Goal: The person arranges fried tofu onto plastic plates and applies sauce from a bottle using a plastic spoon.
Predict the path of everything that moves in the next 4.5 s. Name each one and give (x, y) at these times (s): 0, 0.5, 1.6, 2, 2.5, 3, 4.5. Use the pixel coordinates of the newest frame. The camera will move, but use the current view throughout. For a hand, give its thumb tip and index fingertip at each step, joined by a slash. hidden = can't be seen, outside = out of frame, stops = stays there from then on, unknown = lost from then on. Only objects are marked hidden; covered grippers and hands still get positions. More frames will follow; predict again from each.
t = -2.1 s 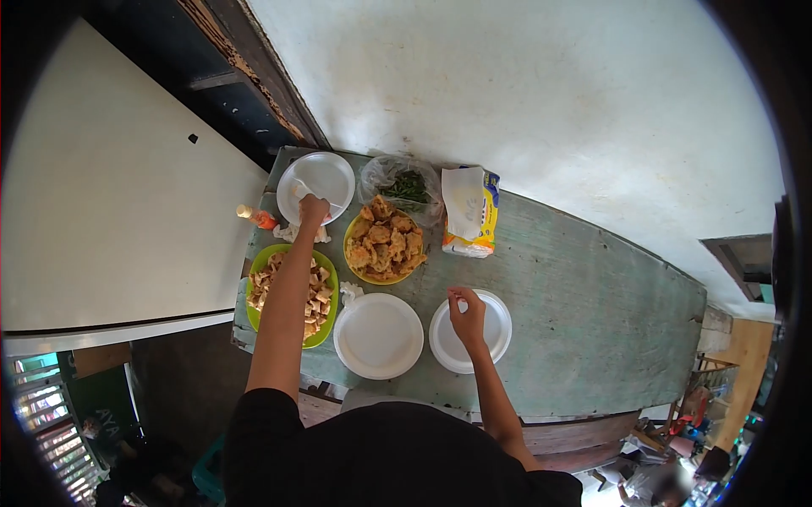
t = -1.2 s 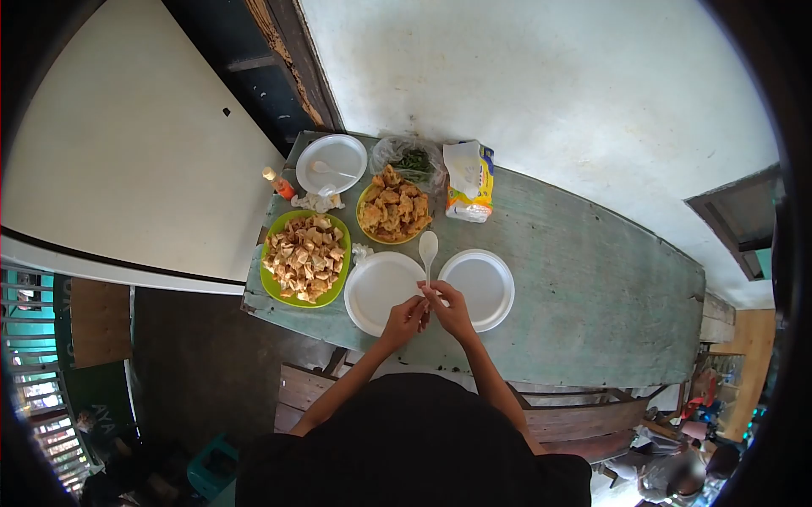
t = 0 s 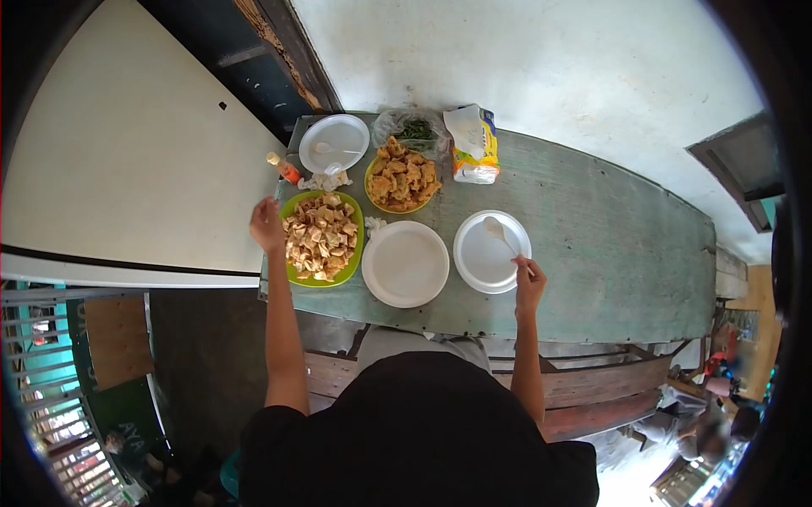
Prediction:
white plastic spoon: (505, 241) (530, 265) (532, 264) (514, 290) (524, 296) hidden (536, 284)
red sauce bottle with yellow cap: (285, 169) (285, 170) (332, 236) (458, 301) (451, 330) (444, 321) (464, 236)
left hand: (269, 200)/(270, 197) (287, 164)/(270, 153) (319, 217)/(342, 223) (485, 304)/(472, 304) (470, 343)/(457, 342) (460, 339)/(448, 332) (455, 265)/(455, 228)
right hand: (521, 258)/(514, 260) (552, 295)/(532, 294) (557, 263)/(544, 255) (498, 278)/(501, 273) (477, 313)/(501, 310) (478, 302)/(496, 309) (520, 277)/(528, 283)

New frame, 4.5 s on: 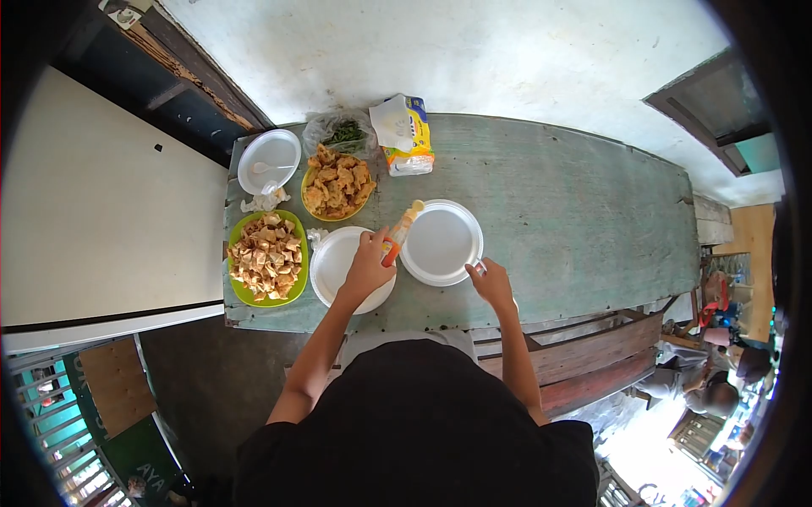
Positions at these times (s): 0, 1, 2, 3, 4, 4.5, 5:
red sauce bottle with yellow cap: (398, 236) (381, 232) (464, 220) (461, 186) (459, 195) stops
left hand: (392, 267)/(387, 230) (379, 215)/(365, 209) (349, 235)/(362, 231) (361, 244)/(371, 245) (365, 248)/(372, 248) stops
right hand: (469, 267)/(480, 271) (481, 243)/(489, 231) (461, 208)/(467, 212) (458, 166)/(465, 176) (457, 177)/(469, 178) stops

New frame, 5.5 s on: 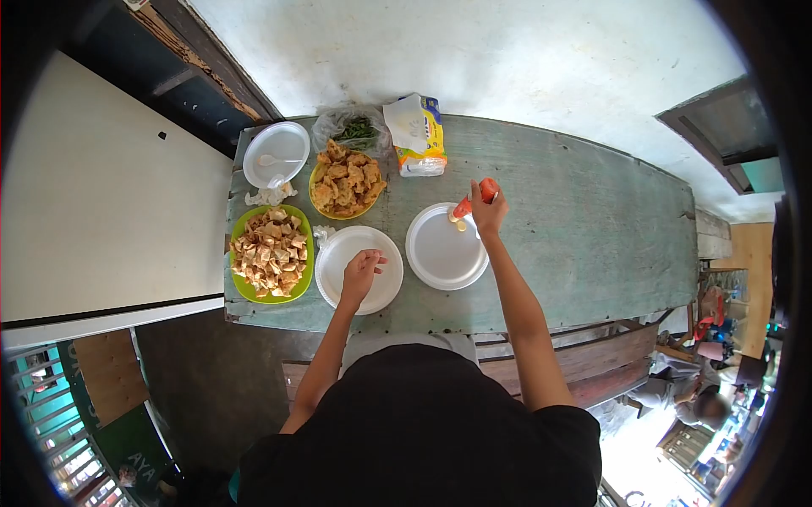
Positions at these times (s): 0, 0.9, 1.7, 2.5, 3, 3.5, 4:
red sauce bottle with yellow cap: (473, 200) (472, 251) (457, 257) (454, 257) (454, 257) (472, 238) (438, 220)
left hand: (376, 256)/(382, 255) (384, 261)/(388, 262) (385, 268)/(390, 269) (384, 268)/(389, 270) (381, 270)/(385, 270) stops
right hand: (474, 182)/(487, 184) (469, 243)/(475, 243) (447, 252)/(455, 248) (444, 254)/(453, 249) (444, 254)/(452, 249) (469, 225)/(475, 228) (428, 211)/(443, 205)

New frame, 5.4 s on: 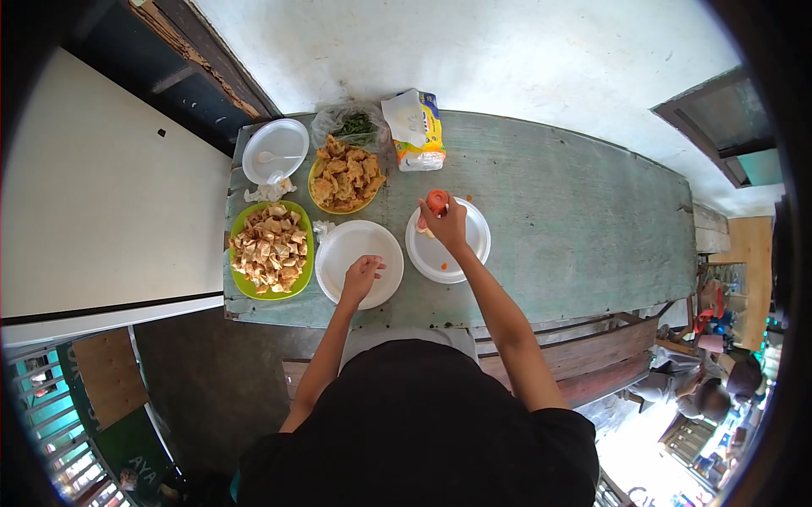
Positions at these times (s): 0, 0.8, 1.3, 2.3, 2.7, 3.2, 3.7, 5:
red sauce bottle with yellow cap: (431, 210) (488, 224) (495, 224) (511, 222) (511, 221) (512, 221) (526, 227) (393, 205)
white plastic plate: (448, 240) (448, 240) (460, 244) (470, 249) stops
left hand: (378, 259)/(382, 261) (380, 257)/(384, 257) (378, 257)/(382, 259) (432, 255)/(429, 255) (432, 254)/(429, 256) (433, 254)/(429, 255) (434, 254)/(430, 255) (403, 206)/(395, 196)
right hand: (421, 203)/(435, 197) (490, 203)/(502, 207) (493, 204)/(504, 215) (514, 203)/(521, 212) (514, 202)/(521, 212) (514, 203)/(522, 212) (538, 208)/(542, 219) (474, 222)/(451, 234)

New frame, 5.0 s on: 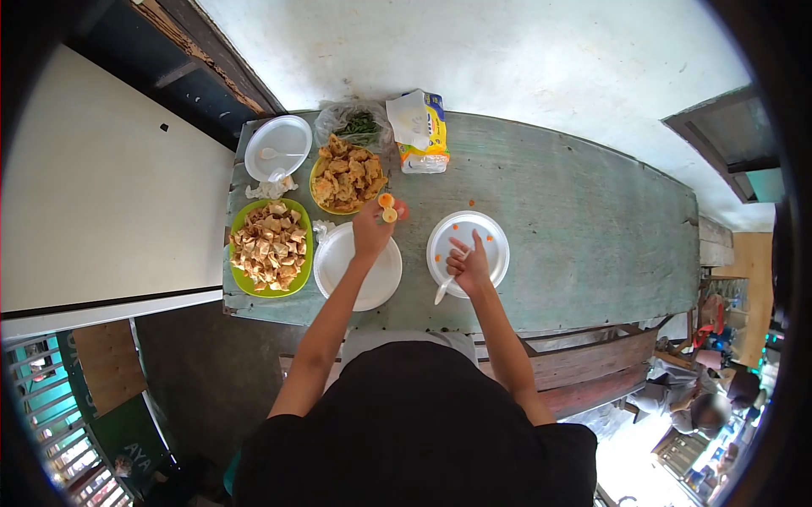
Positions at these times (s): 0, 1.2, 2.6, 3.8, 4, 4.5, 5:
white plastic spoon: (449, 280) (486, 281) (511, 208) (513, 216) (498, 196) (467, 180) (460, 211)
crumpled white tissue: (322, 228) (325, 229) (478, 196) (482, 199) (481, 201) (452, 192) (433, 228)
left hand: (403, 210)/(395, 201) (318, 232)/(321, 225) (409, 259)/(408, 254) (417, 266)/(415, 262) (417, 258)/(416, 255) (419, 267)/(418, 263) (409, 249)/(407, 241)
right hand: (475, 229)/(451, 240) (501, 247)/(491, 251) (482, 199)/(485, 194) (487, 199)/(492, 199) (486, 200)/(493, 200) (454, 196)/(459, 196) (437, 234)/(441, 232)

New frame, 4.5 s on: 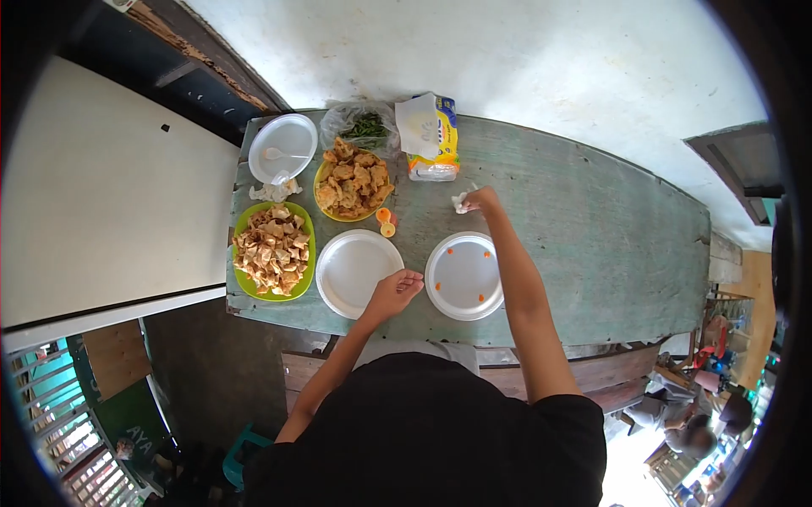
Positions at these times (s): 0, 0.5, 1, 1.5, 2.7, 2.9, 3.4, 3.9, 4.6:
white plastic spoon: (477, 190) (467, 226) (452, 278) (518, 314) (518, 301) (531, 293) (552, 314) (488, 302) (447, 295)
white plastic plate: (467, 275) (467, 275) (467, 275) (467, 275) (468, 270) (469, 267) (444, 267) (435, 261) (445, 264)
crumpled white tissue: (461, 202) (437, 247) (324, 243) (264, 189) (258, 196) stops
left hand: (421, 284)/(420, 279) (410, 270)/(409, 260) (318, 243)/(319, 237) (263, 188)/(257, 186) (382, 275)/(384, 267) (414, 292)/(414, 274) (395, 307)/(405, 270) (398, 317)/(407, 274) (406, 318)/(413, 281)
right hand: (463, 206)/(468, 206) (440, 252)/(445, 251) (429, 275)/(425, 271) (507, 287)/(503, 288) (506, 284)/(512, 280) (515, 274)/(522, 268) (568, 289)/(555, 281) (504, 298)/(489, 298) (484, 290)/(456, 291)

